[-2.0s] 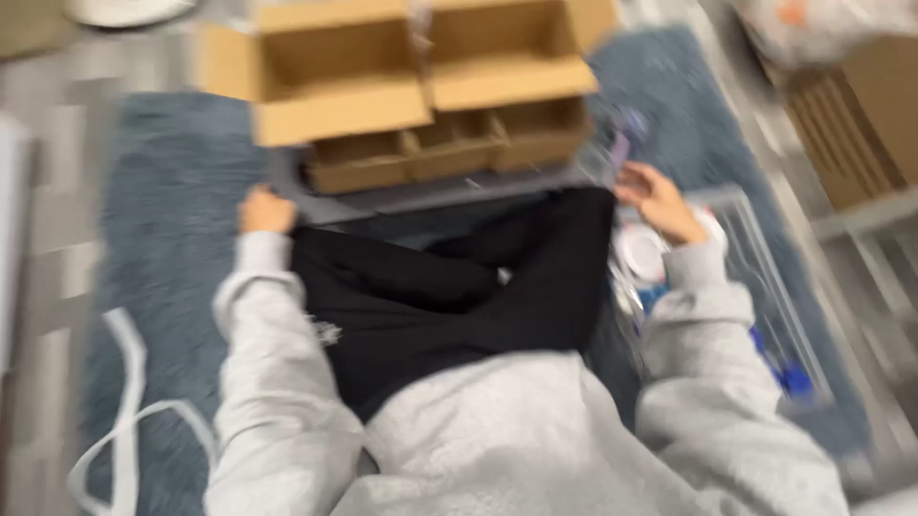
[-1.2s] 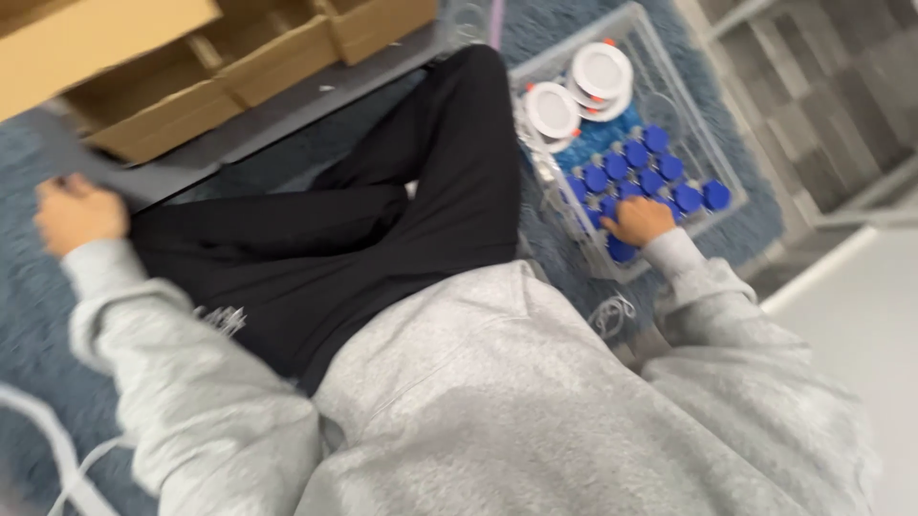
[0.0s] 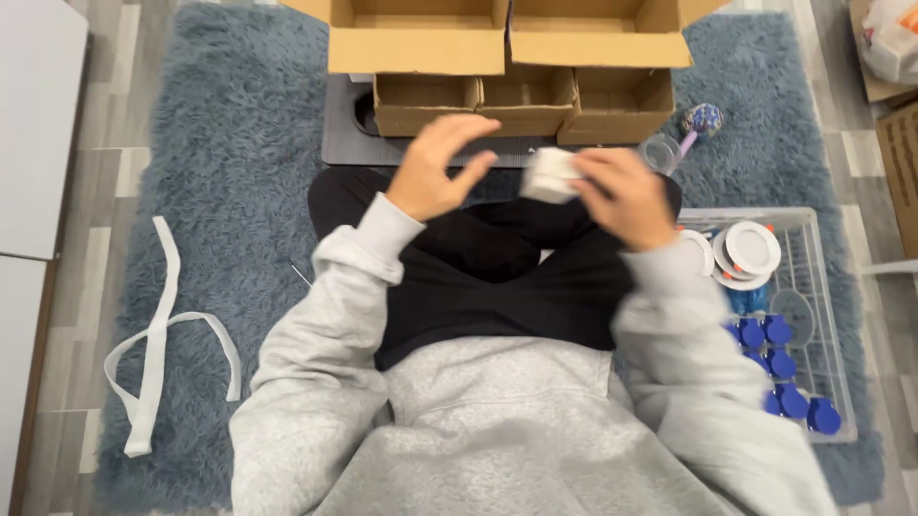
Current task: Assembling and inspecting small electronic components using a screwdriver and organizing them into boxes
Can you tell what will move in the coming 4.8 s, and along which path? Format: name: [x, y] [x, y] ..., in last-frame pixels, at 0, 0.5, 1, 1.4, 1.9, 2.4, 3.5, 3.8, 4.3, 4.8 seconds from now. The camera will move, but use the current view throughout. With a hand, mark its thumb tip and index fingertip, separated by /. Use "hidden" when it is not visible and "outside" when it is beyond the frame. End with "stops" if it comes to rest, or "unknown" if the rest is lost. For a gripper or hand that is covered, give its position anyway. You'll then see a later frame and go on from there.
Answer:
white socket box with blue lid: [552, 175] [488, 129] [490, 84] [486, 69] [489, 82] [491, 83] [495, 91] [495, 91] [483, 91] [475, 84]
left hand: [492, 157]/[499, 124] [473, 144]/[480, 123] [476, 133]/[484, 118] [486, 128]/[483, 120] [490, 125]/[485, 118] [492, 128]/[471, 124] [479, 126]/[489, 123] [484, 125]/[482, 113] [464, 72]/[452, 65] [296, 255]/[283, 250]
right hand: [576, 179]/[573, 163] [492, 152]/[488, 137] [491, 136]/[488, 117] [487, 136]/[487, 116] [488, 139]/[489, 116] [490, 139]/[492, 118] [489, 141]/[492, 119] [489, 140]/[493, 118] [486, 142]/[490, 122] [519, 113]/[532, 85]

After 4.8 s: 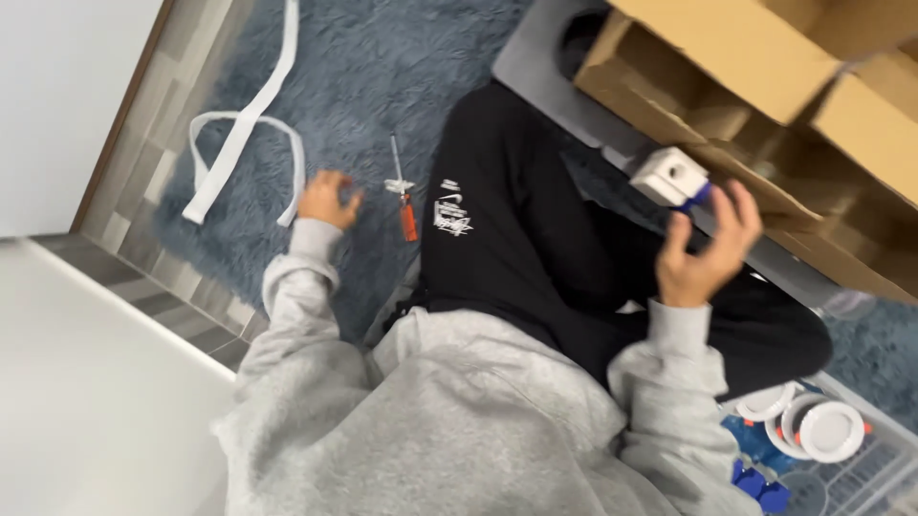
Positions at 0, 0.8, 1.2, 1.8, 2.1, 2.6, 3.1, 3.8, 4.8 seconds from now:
white socket box with blue lid: [674, 179] [674, 179] [674, 179] [674, 179] [671, 194] [660, 189] [652, 196] [645, 202] [638, 200]
orange-handled screwdriver: [403, 193] [356, 246] [421, 224] [707, 277] [709, 270] [713, 261] [707, 257] [705, 260] [697, 261]
left hand: [358, 194]/[347, 183] [368, 248]/[360, 240] [467, 239]/[448, 214] [631, 252]/[644, 212] [646, 228]/[662, 188] [644, 209]/[656, 179] [641, 215]/[662, 181] [630, 217]/[659, 180] [617, 211]/[652, 179]
right hand: [677, 210]/[715, 189] [650, 261]/[683, 240] [577, 304]/[591, 261] [769, 315]/[765, 296] [767, 304]/[768, 294] [770, 288]/[769, 278] [757, 277]/[753, 272] [747, 277]/[746, 269] [748, 270]/[731, 265]

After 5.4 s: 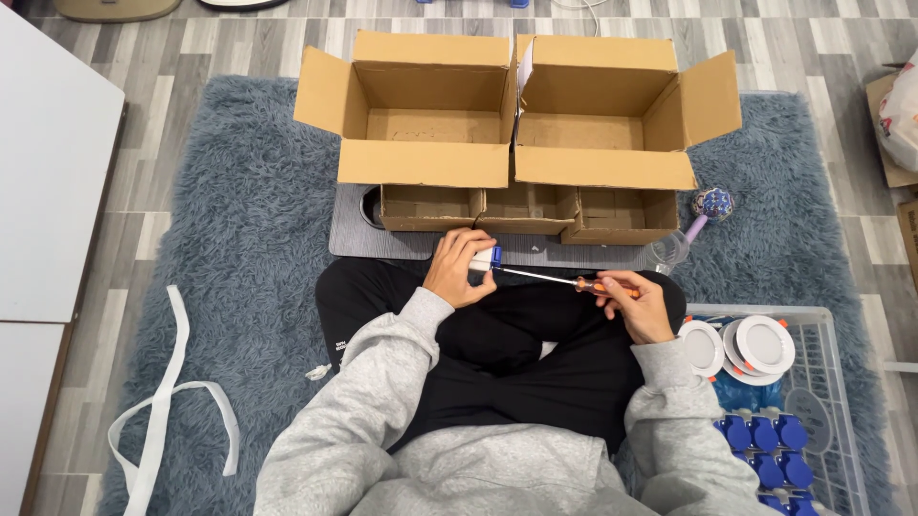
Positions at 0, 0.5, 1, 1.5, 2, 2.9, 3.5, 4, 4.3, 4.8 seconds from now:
orange-handled screwdriver: [571, 282] [572, 283] [574, 285] [576, 282] [578, 280] [586, 276] [592, 267] [582, 264] [578, 267] [573, 274]
left hand: [488, 272]/[495, 240] [490, 272]/[493, 241] [492, 269]/[492, 239] [495, 265]/[496, 236] [496, 259]/[501, 256] [487, 249]/[490, 246] [452, 215]/[449, 216] [495, 262]/[489, 226] [490, 268]/[495, 241] [500, 277]/[494, 258]
right hand: [606, 280]/[602, 271] [607, 277]/[600, 275] [608, 288]/[605, 279] [609, 291]/[609, 281] [609, 290]/[611, 280] [618, 291]/[619, 278] [629, 291]/[629, 272] [632, 275]/[624, 263] [630, 273]/[620, 267] [620, 277]/[611, 272]

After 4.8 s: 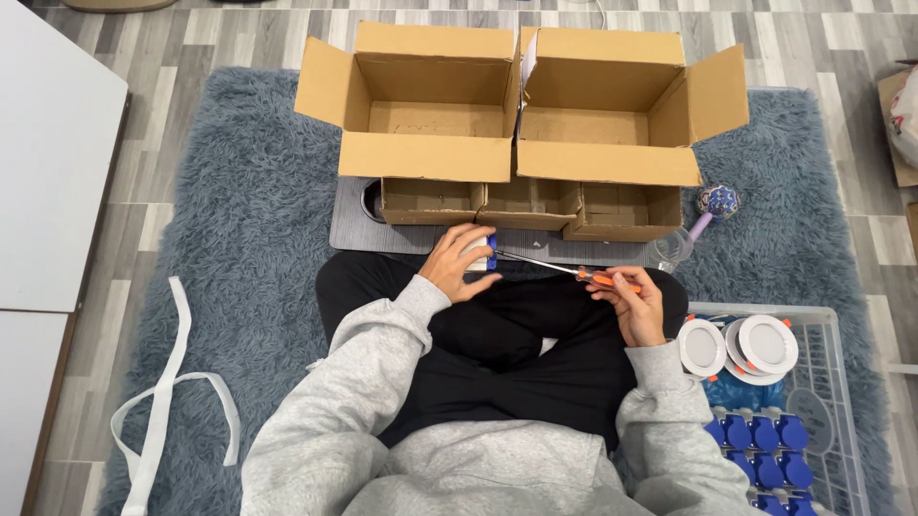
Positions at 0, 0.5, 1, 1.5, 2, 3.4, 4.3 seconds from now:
right hand: [619, 275]/[611, 270] [618, 276]/[610, 271] [615, 273]/[604, 268] [602, 281]/[600, 270] [597, 279]/[591, 271] [605, 268]/[589, 272] [596, 282]/[595, 267]

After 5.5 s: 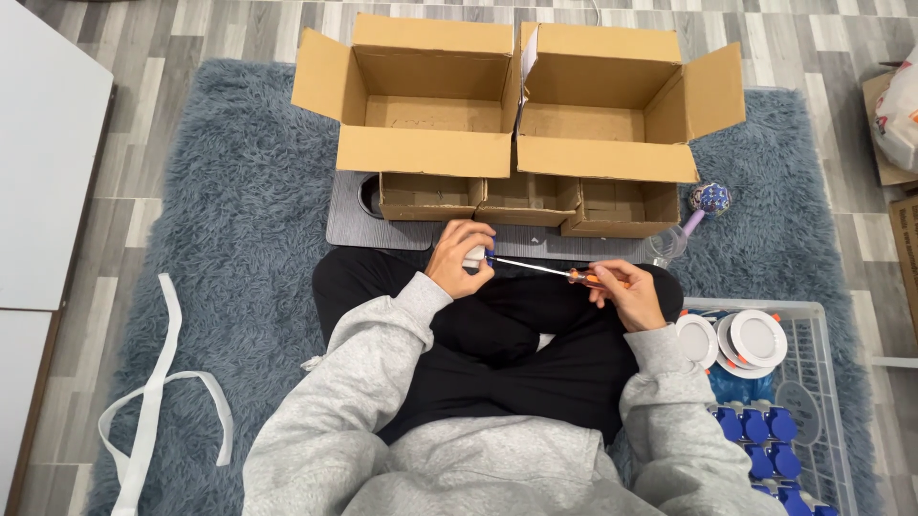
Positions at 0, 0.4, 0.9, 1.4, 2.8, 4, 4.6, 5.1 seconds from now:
orange-handled screwdriver: [565, 274] [567, 275] [568, 273] [569, 276] [581, 272] [581, 262] [580, 266] [575, 270]
left hand: [484, 262]/[490, 251] [485, 263]/[495, 246] [487, 264]/[495, 243] [488, 265]/[496, 243] [496, 254]/[500, 244] [499, 261]/[488, 222] [493, 261]/[496, 235] [497, 261]/[493, 252]
right hand: [599, 268]/[591, 263] [601, 269]/[591, 270] [598, 283]/[597, 264] [602, 279]/[597, 268] [609, 284]/[611, 271] [629, 272]/[624, 259] [632, 270]/[627, 264] [625, 271]/[620, 264]

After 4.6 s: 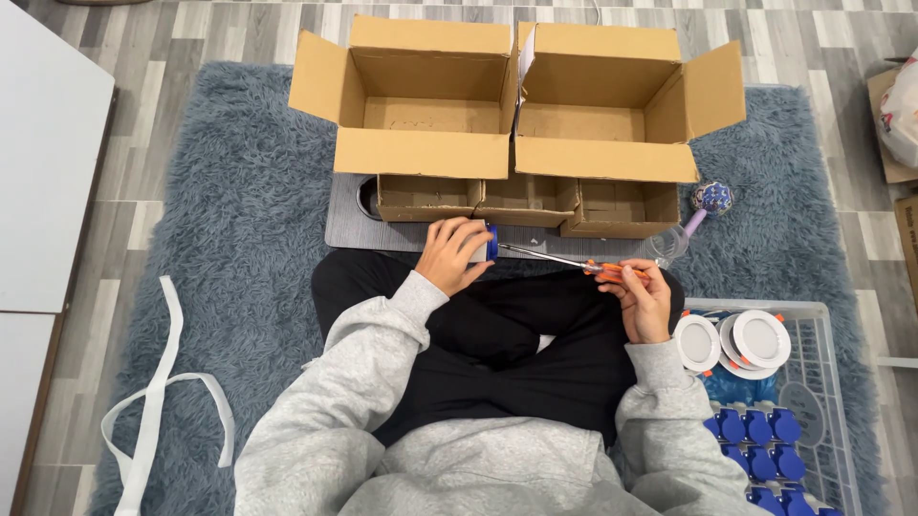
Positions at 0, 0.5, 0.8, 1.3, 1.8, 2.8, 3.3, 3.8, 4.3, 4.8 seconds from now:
left hand: [491, 259]/[493, 234] [494, 260]/[490, 251] stops
right hand: [631, 268]/[626, 262] [623, 269]/[618, 262] [619, 274]/[617, 265] [619, 272]/[615, 266] [607, 278]/[603, 264] [602, 271]/[596, 260] [599, 270]/[594, 260] [603, 271]/[599, 261] [604, 275]/[602, 268] [614, 265]/[594, 269]

